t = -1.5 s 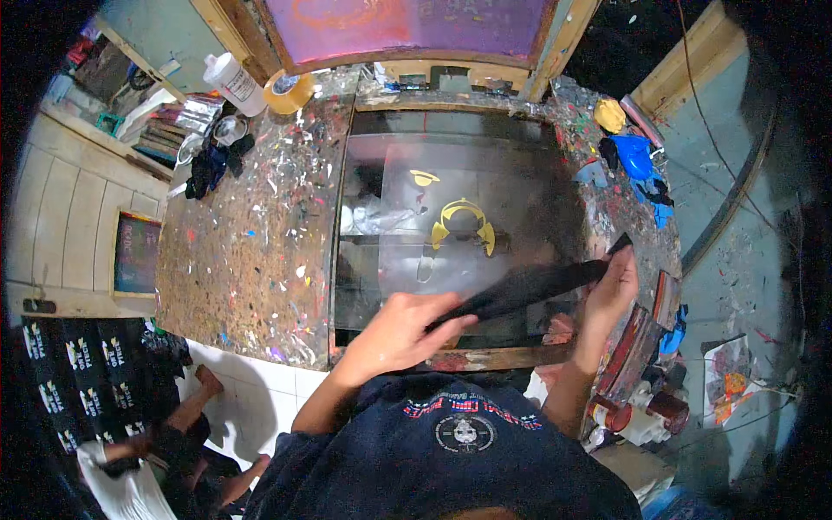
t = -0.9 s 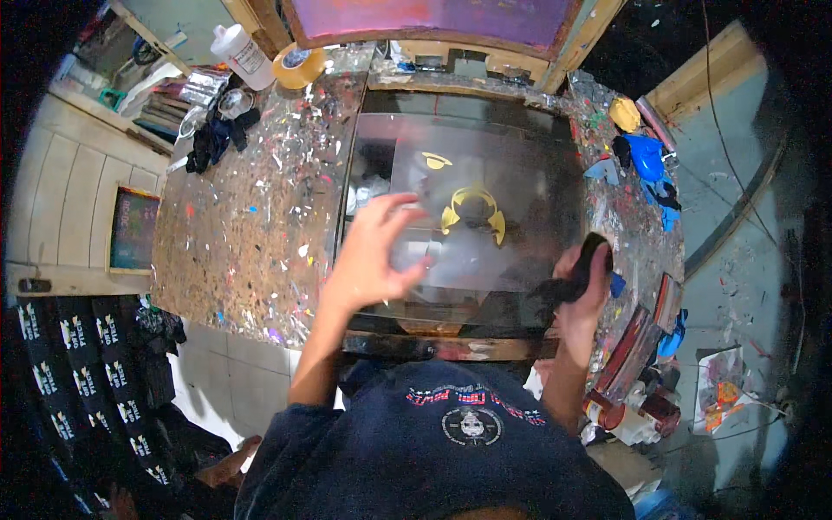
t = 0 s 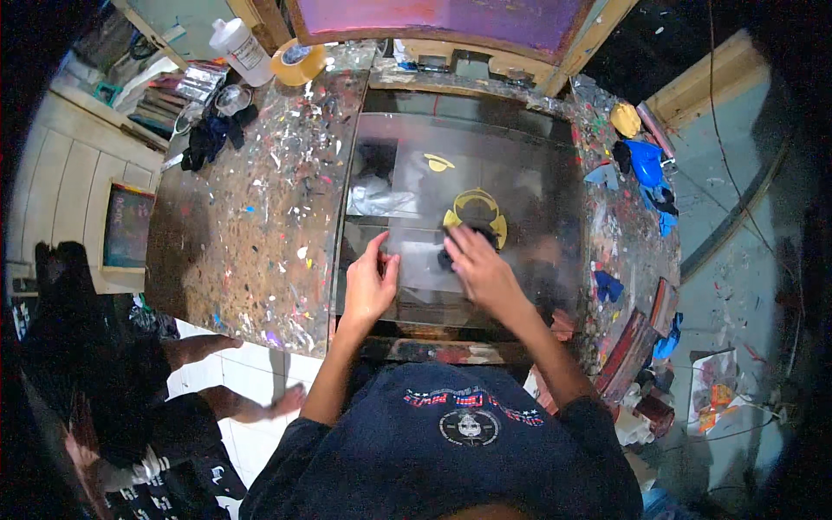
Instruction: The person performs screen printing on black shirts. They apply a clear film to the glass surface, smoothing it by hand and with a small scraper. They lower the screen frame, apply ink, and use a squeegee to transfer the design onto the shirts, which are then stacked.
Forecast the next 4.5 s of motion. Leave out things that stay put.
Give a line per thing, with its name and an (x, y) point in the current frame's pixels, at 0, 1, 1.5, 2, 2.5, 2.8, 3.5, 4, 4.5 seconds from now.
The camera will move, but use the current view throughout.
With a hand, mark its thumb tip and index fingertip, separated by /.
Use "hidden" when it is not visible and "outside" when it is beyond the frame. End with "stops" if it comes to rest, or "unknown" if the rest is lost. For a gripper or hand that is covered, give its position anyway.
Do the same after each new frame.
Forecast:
black wiping cloth: (468, 247) (406, 187) (457, 159) (426, 191) (451, 164) (424, 172) (467, 239) (510, 238) (478, 224)
left hand: (395, 259)/(385, 234) (389, 260)/(379, 237) (402, 259)/(391, 234) (398, 260)/(387, 234) (396, 261)/(386, 236) (390, 263)/(378, 237) (405, 274)/(399, 201) stops
right hand: (454, 268)/(446, 241) (419, 198)/(402, 183) (462, 179)/(455, 160) (441, 197)/(429, 183) (458, 183)/(443, 164) (437, 187)/(419, 172) (483, 259)/(469, 236) (518, 260)/(512, 232) (487, 252)/(482, 223)

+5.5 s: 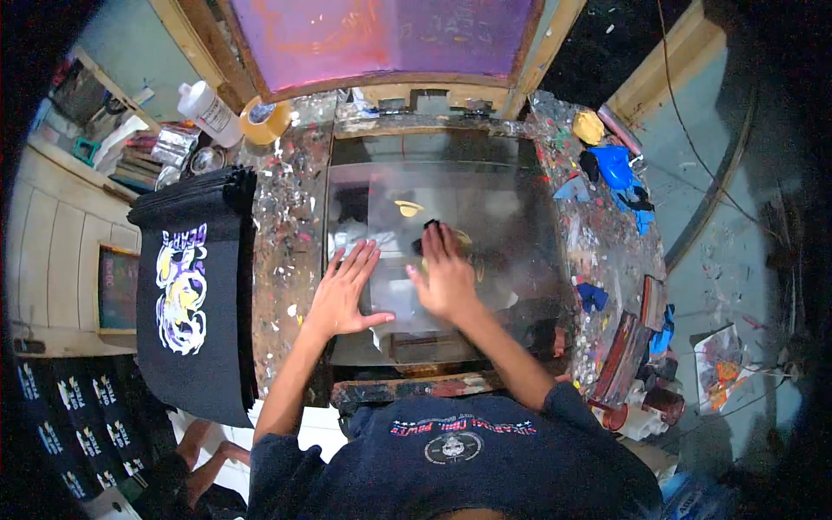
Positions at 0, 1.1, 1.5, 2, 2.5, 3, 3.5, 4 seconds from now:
black wiping cloth: (428, 238) (429, 237) (412, 199) (390, 230) (408, 201) (410, 214) (397, 195) (403, 214)
right hand: (407, 277)/(425, 238) (410, 270)/(431, 231) (393, 228)/(409, 195) (405, 243)/(391, 223) (411, 206)/(408, 204) (410, 218)/(412, 216) (399, 198)/(403, 197) (403, 216)/(409, 215)

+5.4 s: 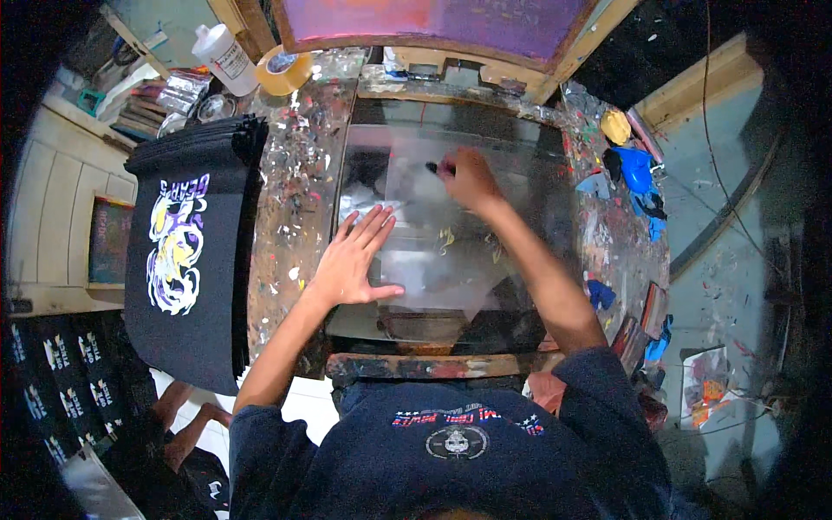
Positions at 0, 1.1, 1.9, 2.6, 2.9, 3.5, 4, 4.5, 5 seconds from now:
black wiping cloth: (439, 168) (432, 170) (420, 245) (422, 238) (438, 235) (451, 234) (439, 252) (440, 233) (452, 229)
right hand: (436, 180)/(439, 176) (436, 177)/(440, 172) (425, 260)/(426, 257) (434, 253)/(427, 234) (444, 261)/(433, 241) (456, 254)/(444, 237) (453, 252)/(442, 246) (448, 252)/(438, 243) (458, 236)/(451, 211)

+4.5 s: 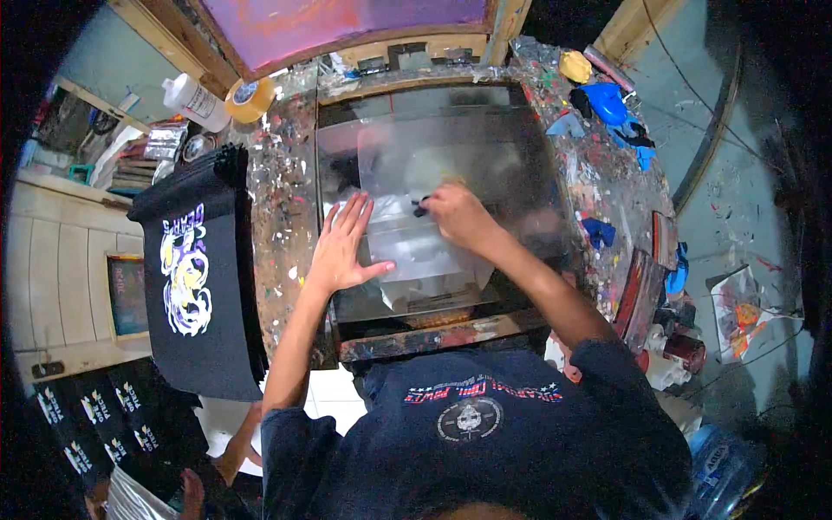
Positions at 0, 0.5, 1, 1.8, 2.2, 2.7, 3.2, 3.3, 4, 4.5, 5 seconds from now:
black wiping cloth: (422, 207) (431, 199) (463, 201) (450, 231) (455, 245) (447, 243) (478, 212) (483, 212) (459, 192) (462, 176) (446, 200)
right hand: (435, 223)/(423, 216) (439, 205)/(426, 183) (481, 224)/(463, 207) (463, 235)/(450, 225) (474, 250)/(456, 244) (465, 251)/(450, 241) (487, 224)/(475, 212) (490, 226)/(477, 210) (467, 201)/(457, 187) (465, 181)/(455, 171) (449, 197)/(437, 187)

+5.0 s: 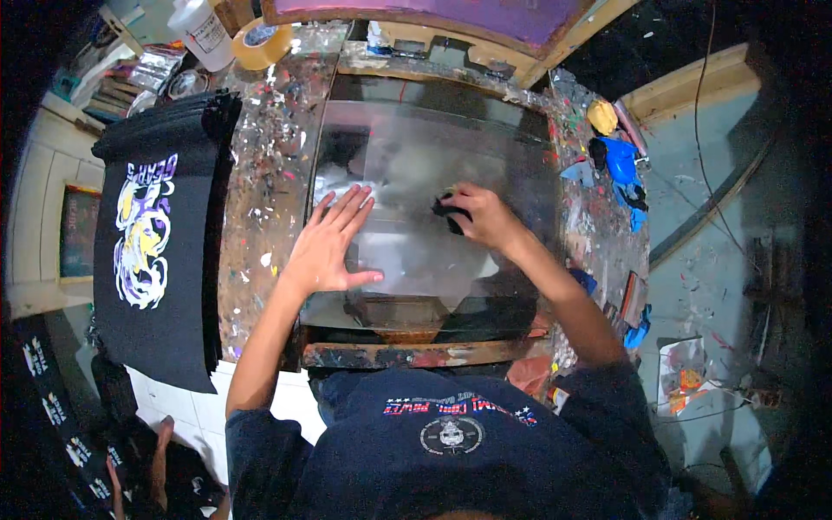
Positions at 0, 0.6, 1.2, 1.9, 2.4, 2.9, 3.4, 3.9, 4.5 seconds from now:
black wiping cloth: (450, 213) (465, 191) (478, 189) (473, 190) (440, 184) (471, 188) (445, 209) (468, 199) (466, 186)
right hand: (453, 211)/(444, 198) (467, 193)/(464, 182) (468, 193)/(468, 178) (464, 184)/(467, 169) (433, 182)/(437, 171) (461, 195)/(464, 181) (441, 208)/(448, 197) (463, 195)/(471, 186) (468, 216)/(466, 186)

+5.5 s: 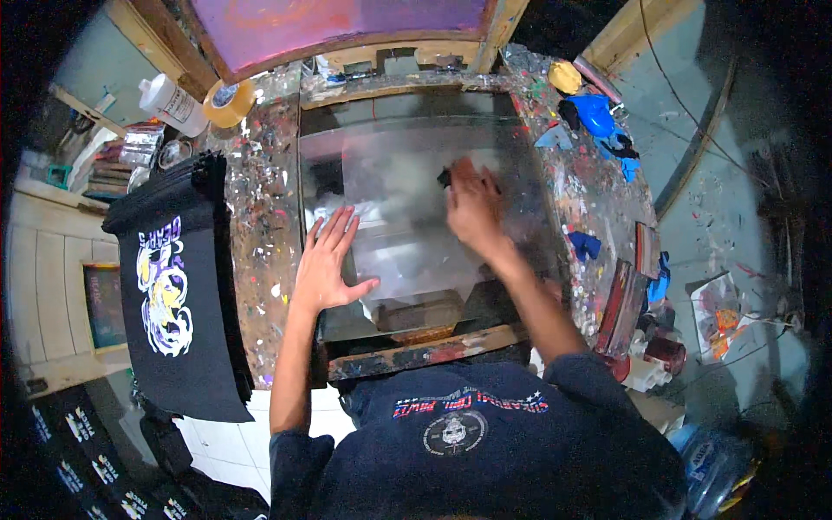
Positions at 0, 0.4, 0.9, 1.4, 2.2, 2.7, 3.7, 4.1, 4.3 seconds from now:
black wiping cloth: (447, 178) (437, 186) (438, 225) (414, 195) (614, 177) (614, 177) (614, 177) hidden hidden
small black rag: (568, 113) (568, 113) (568, 113) (568, 113) (568, 113) (565, 114) (571, 127) (602, 156) (602, 156)
left hand: (373, 283)/(355, 218) (373, 280)/(358, 215) (368, 271)/(356, 215) (365, 267)/(351, 216) (362, 271)/(348, 218) unknown
right hand: (450, 188)/(453, 165) (439, 200)/(440, 174) (448, 246)/(442, 217) (424, 230)/(416, 208) (634, 161)/(637, 157) (557, 121)/(566, 122) (575, 124)/(571, 121) (597, 130)/(602, 117) (611, 134)/(615, 129)

